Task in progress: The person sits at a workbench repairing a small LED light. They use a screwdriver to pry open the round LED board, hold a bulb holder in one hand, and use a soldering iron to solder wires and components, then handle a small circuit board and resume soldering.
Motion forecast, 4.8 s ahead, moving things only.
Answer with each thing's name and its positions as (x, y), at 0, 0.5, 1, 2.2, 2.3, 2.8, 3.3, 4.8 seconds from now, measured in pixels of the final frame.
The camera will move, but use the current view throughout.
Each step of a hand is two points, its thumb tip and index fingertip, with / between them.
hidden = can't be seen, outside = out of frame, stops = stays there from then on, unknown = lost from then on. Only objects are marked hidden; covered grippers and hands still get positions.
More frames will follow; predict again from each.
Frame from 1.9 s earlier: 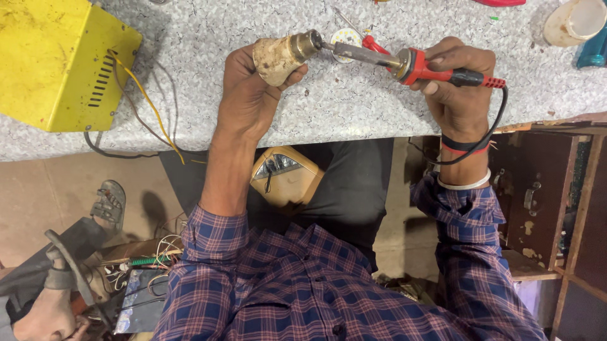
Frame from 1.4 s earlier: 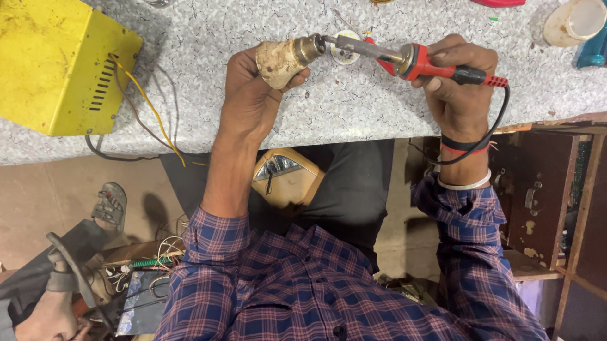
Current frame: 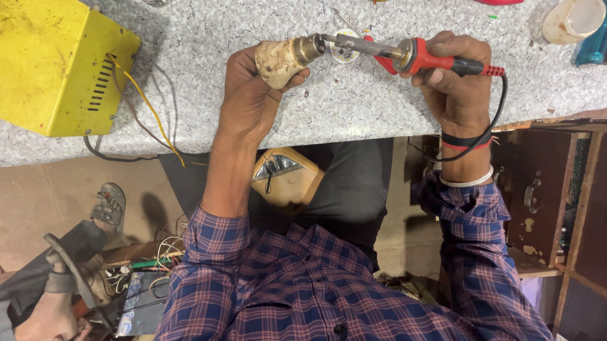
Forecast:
cream bulb housing with metal cap: (287, 60) (289, 59) (291, 59) (504, 162) (502, 154) (532, 113) (573, 59) (280, 62)
red and black soldering iron: (413, 57) (416, 61) (414, 64) (604, 176) (604, 184) outside outside (459, 82)
left hand: (288, 69)/(292, 52) (289, 68)/(295, 49) (293, 70)/(298, 55) (495, 148)/(498, 146) (506, 141)/(512, 141) (523, 96)/(562, 88) (557, 55)/(581, 44) (286, 73)/(289, 52)
right hand: (433, 78)/(436, 57) (435, 84)/(442, 60) (428, 86)/(437, 65) outside/(606, 180) outside outside outside (494, 93)/(480, 82)

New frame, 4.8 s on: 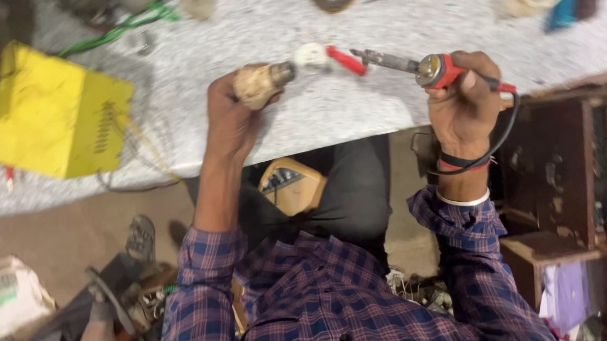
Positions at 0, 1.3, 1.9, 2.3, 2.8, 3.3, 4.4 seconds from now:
red and black soldering iron: (436, 71) (385, 82) (388, 82) (387, 82) (386, 82) (387, 81) (387, 75)
right hand: (472, 76)/(457, 68) (405, 101)/(411, 80) (409, 100)/(413, 79) (409, 99)/(414, 80) (406, 102)/(412, 81) (409, 102)/(415, 81) (409, 93)/(412, 73)

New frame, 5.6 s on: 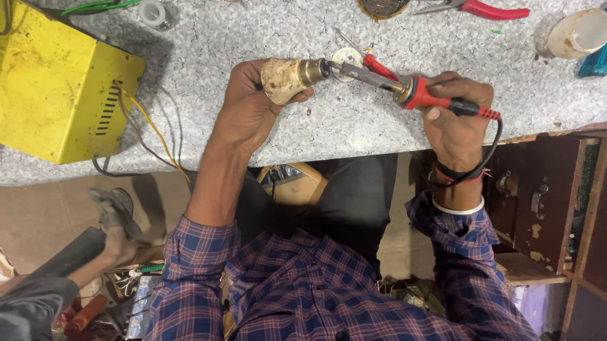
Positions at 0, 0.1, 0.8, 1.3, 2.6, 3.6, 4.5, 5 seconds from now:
red and black soldering iron: (413, 93) (412, 95) (410, 94) (409, 94) (411, 96) (424, 83) (417, 92) (419, 84)
left hand: (296, 89)/(299, 72) (295, 89)/(299, 71) (296, 88)/(300, 70) (296, 86)/(302, 65) (303, 85)/(305, 69) (299, 84)/(303, 68) (299, 81)/(303, 64) (298, 78)/(302, 56)
right hand: (430, 113)/(436, 95) (429, 117)/(435, 98) (423, 116)/(434, 98) (419, 119)/(430, 99) (417, 119)/(430, 102) (438, 110)/(458, 93) (443, 110)/(441, 95) (450, 96)/(445, 81)

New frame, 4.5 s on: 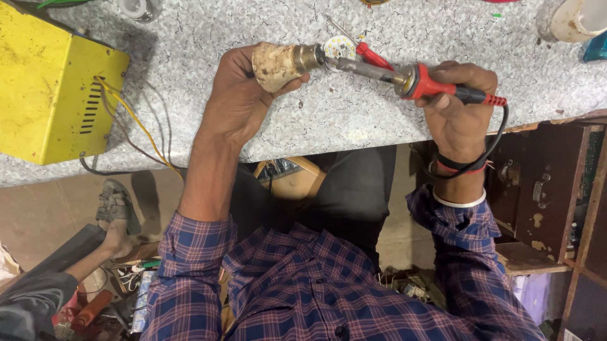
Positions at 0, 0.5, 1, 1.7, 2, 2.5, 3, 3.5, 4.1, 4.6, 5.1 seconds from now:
cream bulb housing with metal cap: (285, 64) (287, 58) stops
red and black soldering iron: (414, 81) (416, 73) (409, 84) (407, 81) (409, 72) (419, 65) (412, 77) stops
left hand: (291, 72)/(295, 54) (290, 69)/(293, 46) (290, 72)/(294, 47) (285, 75)/(292, 46) (284, 79)/(293, 46) (285, 71)/(292, 49) (285, 73)/(293, 49) (286, 72)/(293, 49) (285, 75)/(293, 49) (296, 67)/(294, 48) (301, 64)/(296, 48)
right hand: (440, 100)/(439, 84) (448, 85)/(443, 70) (421, 112)/(432, 90) (419, 108)/(431, 88) (430, 94)/(435, 75) (435, 82)/(449, 66) (432, 100)/(438, 78) (433, 97)/(439, 80) (434, 94)/(439, 76) (425, 101)/(430, 84) (430, 99)/(436, 82)

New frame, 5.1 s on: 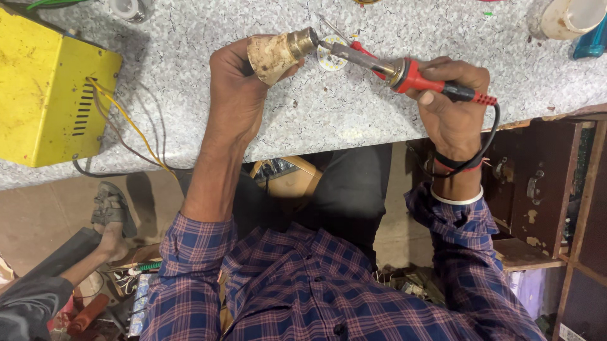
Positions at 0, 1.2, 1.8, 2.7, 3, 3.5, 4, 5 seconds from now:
cream bulb housing with metal cap: (280, 55) (296, 53) (298, 39) (301, 79) (308, 73) (308, 73) (308, 72) (313, 72)
red and black soldering iron: (406, 76) (421, 55) (451, 49) (444, 71) (415, 93) (417, 92) (416, 80) (413, 101)
left hand: (295, 64)/(291, 47) (281, 71)/(281, 61) (311, 64)/(302, 23) (318, 98)/(293, 66) (330, 89)/(297, 72) (331, 89)/(299, 72) (330, 88)/(299, 71) (338, 85)/(299, 72)
right hand: (424, 97)/(430, 80) (443, 75)/(448, 56) (497, 55)/(464, 44) (475, 63)/(453, 76) (432, 108)/(435, 85) (432, 109)/(442, 88) (441, 105)/(439, 83) (422, 120)/(434, 98)

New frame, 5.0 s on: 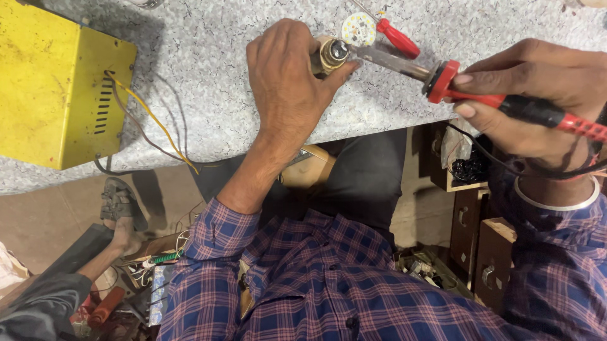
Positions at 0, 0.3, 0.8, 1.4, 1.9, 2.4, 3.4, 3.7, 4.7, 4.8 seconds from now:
cream bulb housing with metal cap: (331, 55) (330, 54) (327, 50) (318, 55) (320, 57) (320, 56) (319, 58) (321, 58) stops
red and black soldering iron: (442, 81) (441, 82) (461, 60) (438, 79) (432, 77) (433, 77) (423, 90) (425, 90) (429, 80) (431, 77)
left hand: (357, 67)/(317, 55) (357, 66)/(316, 52) (347, 64)/(326, 35) (331, 75)/(322, 41) (337, 74)/(325, 42) (336, 74)/(324, 41) (332, 75)/(321, 41) (336, 76)/(321, 43) (340, 80)/(324, 45) (342, 79)/(327, 41)
right hand: (452, 102)/(465, 78) (449, 102)/(462, 78) (474, 83)/(482, 59) (452, 97)/(466, 75) (446, 93)/(457, 69) (447, 98)/(460, 74) (431, 119)/(439, 96) (437, 119)/(446, 94) (442, 101)/(457, 78) (442, 100)/(457, 78)

